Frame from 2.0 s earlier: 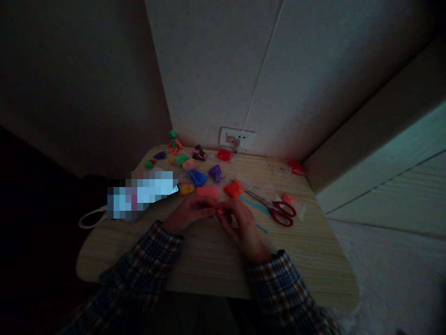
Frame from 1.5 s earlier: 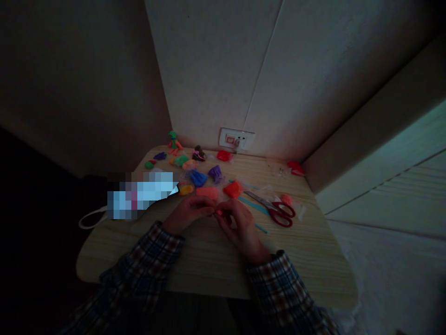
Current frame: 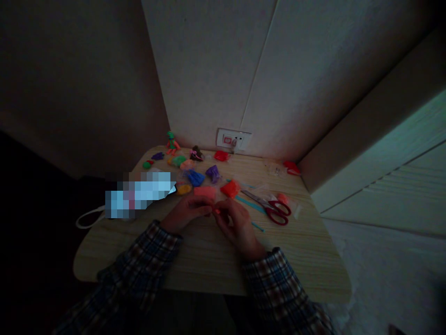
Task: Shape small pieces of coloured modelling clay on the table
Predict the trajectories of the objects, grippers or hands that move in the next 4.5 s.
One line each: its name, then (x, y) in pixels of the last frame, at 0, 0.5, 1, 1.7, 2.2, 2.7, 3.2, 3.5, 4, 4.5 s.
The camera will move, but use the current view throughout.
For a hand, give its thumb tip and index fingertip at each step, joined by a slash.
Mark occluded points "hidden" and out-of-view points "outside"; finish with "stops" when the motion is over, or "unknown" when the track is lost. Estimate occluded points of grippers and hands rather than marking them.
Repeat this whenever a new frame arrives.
small coral clay piece: (216, 211) (215, 211) (216, 210) (215, 208) (214, 206) (214, 208) (213, 207) (212, 207) (211, 207) (208, 203)
left hand: (215, 210)/(215, 209) (215, 210)/(216, 209) (217, 212)/(213, 209) (215, 208)/(211, 205) (216, 209)/(212, 205) (216, 212)/(211, 205) (215, 211)/(211, 205) (215, 211)/(210, 206) (215, 211)/(210, 206) (210, 204)/(211, 196)

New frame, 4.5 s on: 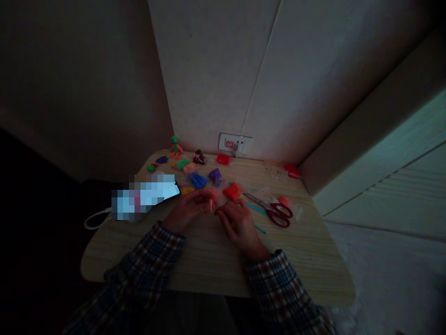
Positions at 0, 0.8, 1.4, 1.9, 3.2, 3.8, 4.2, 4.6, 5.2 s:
right hand: (218, 212)/(215, 218) (220, 210)/(217, 217) (221, 208)/(219, 215) (221, 209)/(218, 216) (210, 216)/(210, 199) (210, 216)/(206, 205) (211, 216)/(207, 205) (212, 216)/(208, 205) (211, 215)/(211, 204)

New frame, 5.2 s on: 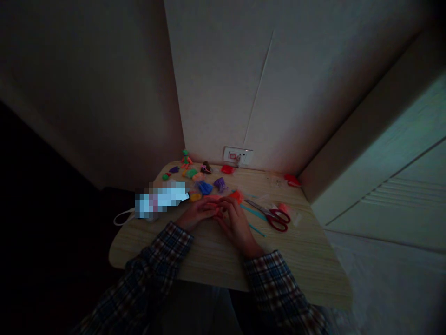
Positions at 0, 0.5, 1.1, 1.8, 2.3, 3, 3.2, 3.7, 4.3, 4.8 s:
small coral clay piece: (218, 213) (219, 212) (219, 212) (219, 213) (217, 213) (215, 210) (215, 208) (217, 211) (217, 213) (213, 203)
left hand: (218, 212)/(220, 202) (219, 211)/(221, 207) (220, 214)/(220, 212) (220, 213)/(220, 215) (220, 213)/(220, 216) (219, 213)/(216, 213) (219, 211)/(214, 210) (218, 212)/(217, 213) (220, 214)/(218, 215) (214, 205)/(213, 202)
right hand: (216, 217)/(216, 207) (218, 216)/(217, 208) (218, 217)/(217, 209) (217, 217)/(216, 209) (218, 217)/(217, 208) (217, 218)/(216, 206) (219, 217)/(219, 204) (226, 214)/(222, 208) (230, 211)/(224, 209) (228, 212)/(225, 212)

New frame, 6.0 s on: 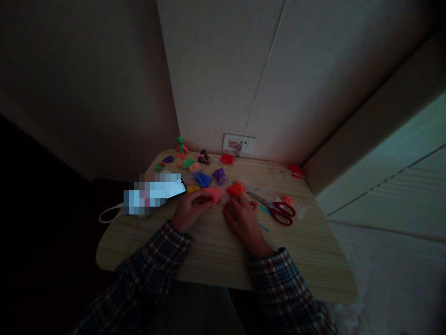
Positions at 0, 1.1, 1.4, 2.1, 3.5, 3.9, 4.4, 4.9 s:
small coral clay piece: (215, 200) (215, 200) (217, 206) (220, 206) (217, 201) (214, 198) (211, 200) (206, 196)
left hand: (217, 204)/(213, 200) (216, 203)/(215, 202) (220, 211)/(219, 210) (220, 208)/(217, 209) (215, 201)/(215, 206) (213, 199)/(214, 199) (215, 200)/(210, 198) (209, 194)/(208, 198)
right hand: (227, 209)/(224, 209) (227, 207)/(224, 208) (219, 212)/(218, 206) (222, 208)/(221, 206) (245, 198)/(242, 195) (246, 199)/(242, 200) (238, 203)/(234, 204) (237, 203)/(233, 203)

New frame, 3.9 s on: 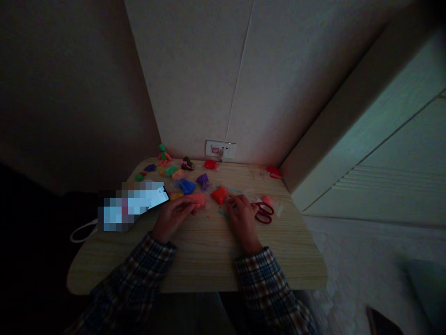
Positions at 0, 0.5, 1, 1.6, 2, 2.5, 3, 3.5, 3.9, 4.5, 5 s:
small coral clay piece: (197, 205) (194, 206) (190, 203) (204, 219) (205, 221) (200, 226) (199, 229) (198, 230) (202, 228) stops
left hand: (197, 205)/(199, 205) (199, 206)/(195, 205) (192, 200)/(192, 205) (205, 215)/(206, 218) (196, 205)/(198, 204) (192, 206)/(196, 196) (195, 208)/(196, 195) (198, 207)/(199, 193) (201, 204)/(199, 190) (198, 201)/(196, 201) (201, 201)/(197, 204)
right hand: (230, 202)/(226, 203) (223, 207)/(219, 208) (221, 207)/(218, 207) (207, 219)/(205, 215) (206, 221)/(204, 218) (204, 227)/(200, 227) (203, 227)/(198, 231) (201, 230)/(197, 230) (207, 220)/(201, 219) (213, 214)/(208, 202) (213, 215)/(205, 207)

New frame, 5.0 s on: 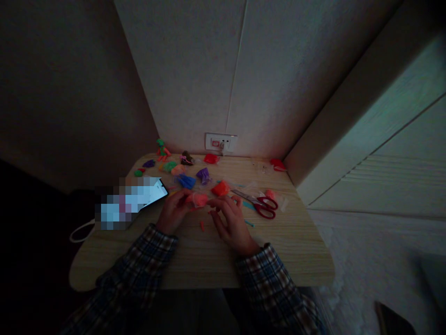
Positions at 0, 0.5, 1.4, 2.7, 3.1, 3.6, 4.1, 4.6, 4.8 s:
small coral clay piece: (201, 225) (201, 225) (200, 228) (204, 213) stops
bag of pink clay: (197, 200) (195, 202) (191, 200) (187, 191) stops
left hand: (199, 198)/(197, 200) (197, 200)/(197, 192) (196, 200)/(198, 184) (207, 216)/(209, 205) (208, 217)/(209, 208) (207, 215)/(209, 202) stops
right hand: (213, 212)/(204, 203) (212, 212)/(202, 200) (202, 225)/(207, 225) (209, 213)/(207, 211) (210, 213)/(206, 210) (204, 217)/(201, 207) stops

